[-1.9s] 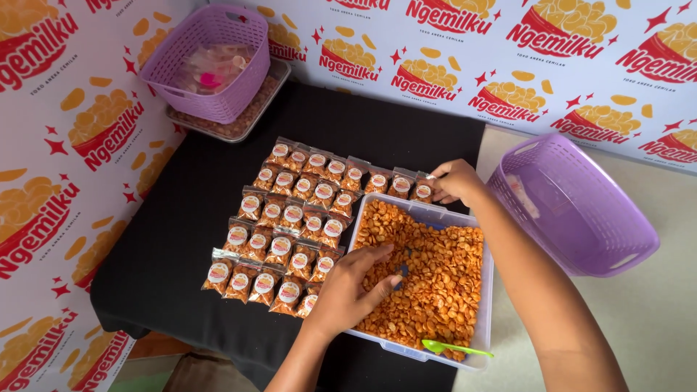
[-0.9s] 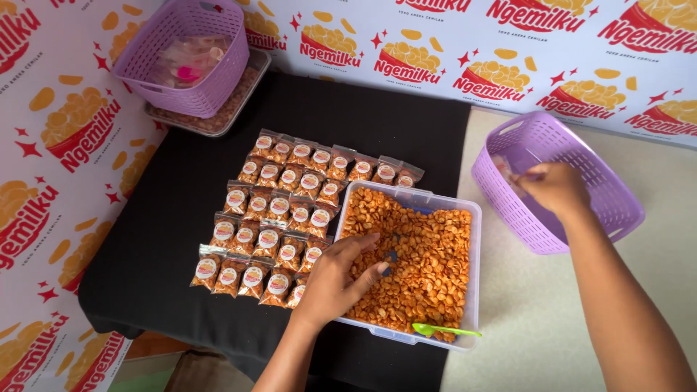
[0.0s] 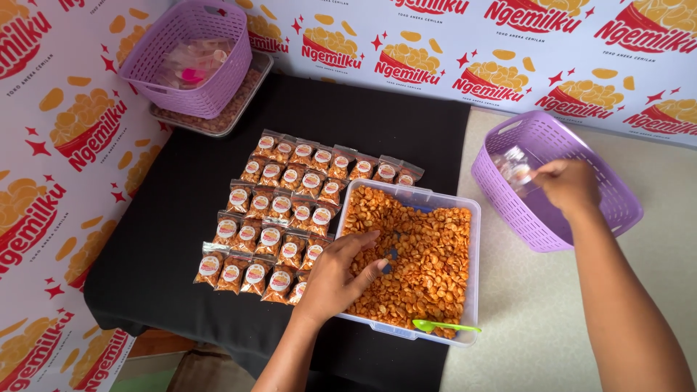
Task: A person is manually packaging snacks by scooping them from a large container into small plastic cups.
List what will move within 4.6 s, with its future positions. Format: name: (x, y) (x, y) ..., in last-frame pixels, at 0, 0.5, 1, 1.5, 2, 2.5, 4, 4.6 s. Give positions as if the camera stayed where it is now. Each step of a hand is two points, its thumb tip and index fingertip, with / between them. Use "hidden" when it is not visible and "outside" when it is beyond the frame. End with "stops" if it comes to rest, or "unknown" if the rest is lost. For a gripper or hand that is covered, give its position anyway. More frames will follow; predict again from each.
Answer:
small clear zip pouch with round label: (516, 174) (431, 228) (394, 268) (371, 270) (371, 271) (378, 278) (365, 260) (371, 275)
left hand: (382, 264)/(378, 232) (386, 264)/(380, 237) (379, 278)/(382, 272) (385, 288)/(382, 283) (384, 289)/(378, 284) (386, 294)/(378, 291) (385, 293)/(377, 285) (377, 288)/(374, 287)
right hand: (530, 173)/(534, 176) (459, 227)/(450, 224) (414, 260)/(423, 243) (369, 292)/(374, 279) (374, 296)/(377, 276) (379, 294)/(377, 275) (373, 304)/(376, 265) (374, 300)/(377, 268)

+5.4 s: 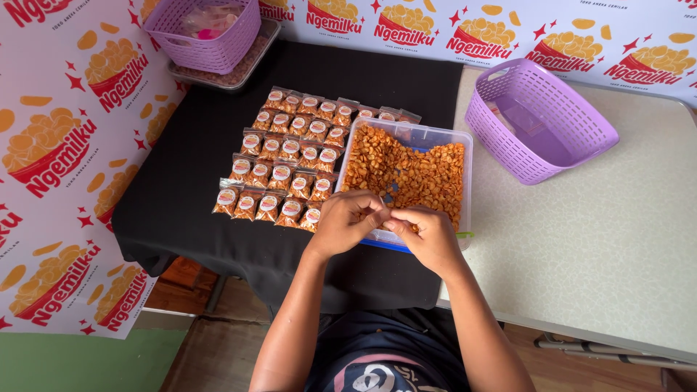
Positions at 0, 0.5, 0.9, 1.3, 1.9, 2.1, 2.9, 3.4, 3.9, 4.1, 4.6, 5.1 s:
left hand: (388, 213)/(381, 220) (391, 213)/(382, 217) (390, 216)/(381, 215) (385, 217)/(372, 221) (392, 228)/(381, 228) (391, 228)/(381, 230) (394, 228)/(385, 223) (387, 217)/(379, 218) (388, 229)/(394, 192) (390, 235)/(404, 189) (390, 234)/(401, 196) (390, 234)/(400, 198)
right hand: (385, 220)/(385, 210) (385, 228)/(383, 212) (385, 228)/(383, 204) (383, 228)/(384, 203) (387, 219)/(381, 208) (392, 217)/(384, 212) (391, 215)/(387, 216) (398, 213)/(395, 214) (404, 211)/(402, 212) (406, 208)/(402, 213) (404, 211)/(401, 211) (395, 223)/(394, 214)

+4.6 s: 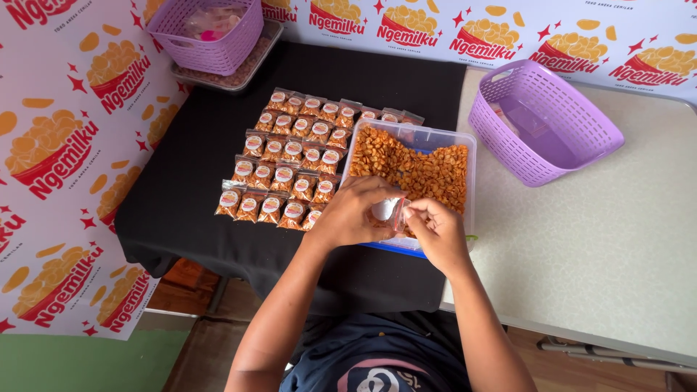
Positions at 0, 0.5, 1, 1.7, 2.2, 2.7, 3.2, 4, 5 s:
green plastic scoop: (470, 237) (470, 237) (470, 237) (470, 237) (470, 237) (470, 237) (470, 237) (470, 237) (442, 240)
right hand: (407, 211)/(404, 211) (398, 223)/(397, 214) (404, 219)/(394, 216) (408, 218)/(391, 219) (410, 219)/(392, 222) (406, 219)/(387, 216) (404, 222)/(393, 220) (396, 223)/(393, 217) (450, 240)/(458, 236)

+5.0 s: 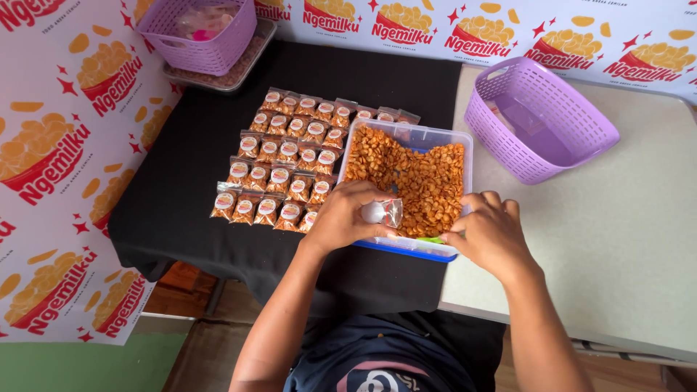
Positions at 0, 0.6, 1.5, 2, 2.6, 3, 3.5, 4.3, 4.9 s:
small clear zip pouch with round label: (381, 212) (377, 202) (376, 200) (376, 199) (374, 201) (368, 196) (361, 189) (360, 189) (370, 194)
green plastic scoop: (438, 240) (416, 222) (399, 219) (429, 197) (402, 196) (391, 186) (419, 219) (416, 209) (408, 183)
left hand: (397, 238)/(393, 200) (393, 219)/(389, 186) (393, 216)/(387, 186) (393, 216)/(386, 185) (395, 217)/(388, 185) (388, 210)/(379, 180) (375, 202)/(367, 174) (378, 200)/(368, 176) (393, 208)/(384, 181)
right hand: (446, 239)/(454, 235) (432, 226)/(441, 236) (395, 223)/(385, 218) (442, 204)/(430, 191) (423, 199)/(403, 187) (422, 195)/(399, 182) (435, 224)/(430, 219) (430, 213)/(418, 203) (425, 192)/(413, 170)

